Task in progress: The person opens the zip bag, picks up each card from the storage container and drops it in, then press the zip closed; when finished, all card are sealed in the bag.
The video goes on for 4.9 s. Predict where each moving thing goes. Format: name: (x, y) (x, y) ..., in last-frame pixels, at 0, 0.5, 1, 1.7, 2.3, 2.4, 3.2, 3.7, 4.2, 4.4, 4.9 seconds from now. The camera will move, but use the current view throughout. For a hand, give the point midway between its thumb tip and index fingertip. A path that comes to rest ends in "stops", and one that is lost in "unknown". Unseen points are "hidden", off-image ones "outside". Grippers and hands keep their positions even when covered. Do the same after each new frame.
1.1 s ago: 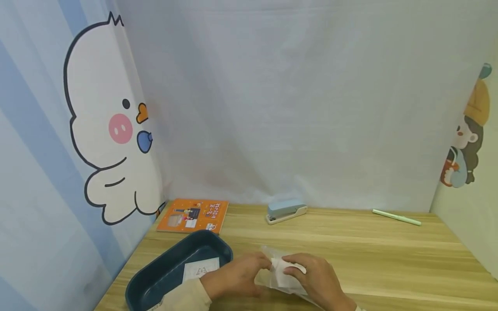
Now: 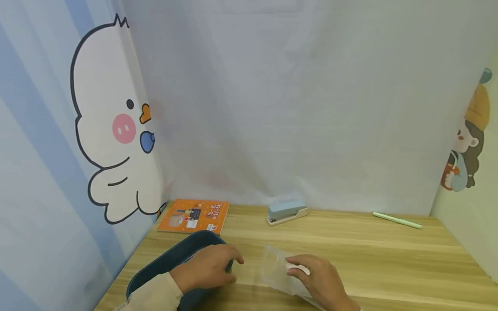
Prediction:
white card with drawing: (201, 271) (201, 271) (201, 273) (201, 273) (201, 272) (201, 273) (204, 268) (209, 255) (230, 260) (237, 264) (251, 268)
left hand: (238, 265) (211, 263) (197, 272) (197, 266) (198, 267) (198, 268) (196, 267) (203, 253) (224, 256) (230, 259) (243, 262)

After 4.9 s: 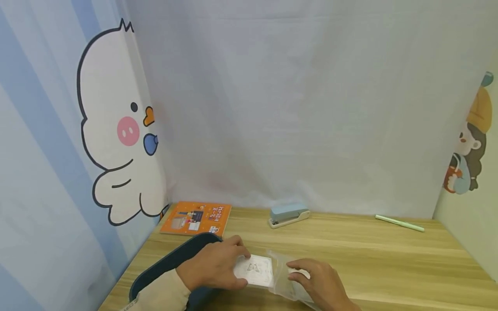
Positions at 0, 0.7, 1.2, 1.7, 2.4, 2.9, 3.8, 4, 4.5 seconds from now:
clear plastic zip bag: (289, 282) (291, 285) (288, 283) (288, 284) (290, 282) (293, 281) (282, 283) (278, 282) (270, 284)
white card with drawing: (254, 270) (268, 279) (279, 279) (296, 284) hidden hidden hidden hidden hidden
left hand: (246, 264) (255, 277) (264, 273) (269, 272) (265, 256) (267, 259) (263, 257) stops
right hand: (281, 263) (279, 265) (279, 264) (278, 264) (283, 259) (285, 255) (291, 252) (279, 248) (265, 254)

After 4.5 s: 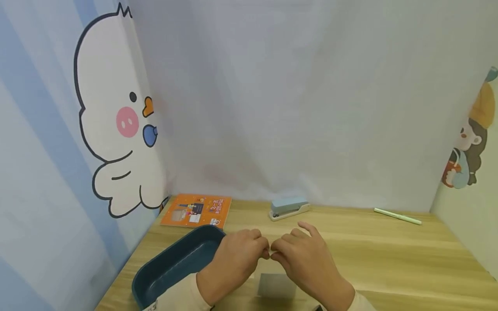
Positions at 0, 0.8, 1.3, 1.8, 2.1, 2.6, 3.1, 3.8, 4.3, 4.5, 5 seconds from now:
clear plastic zip bag: (274, 276) (275, 267) (275, 265) (274, 265) (279, 266) (273, 270) (274, 270) (281, 270) (275, 272) (277, 273) (289, 269)
left hand: (264, 248) (263, 249) (266, 246) (264, 246) (263, 245) (265, 244) (265, 246) (261, 249) (250, 248) (253, 248) (267, 237)
right hand: (269, 248) (271, 245) (271, 243) (272, 242) (273, 240) (268, 245) (269, 243) (287, 242) (303, 239) (295, 243) (296, 232)

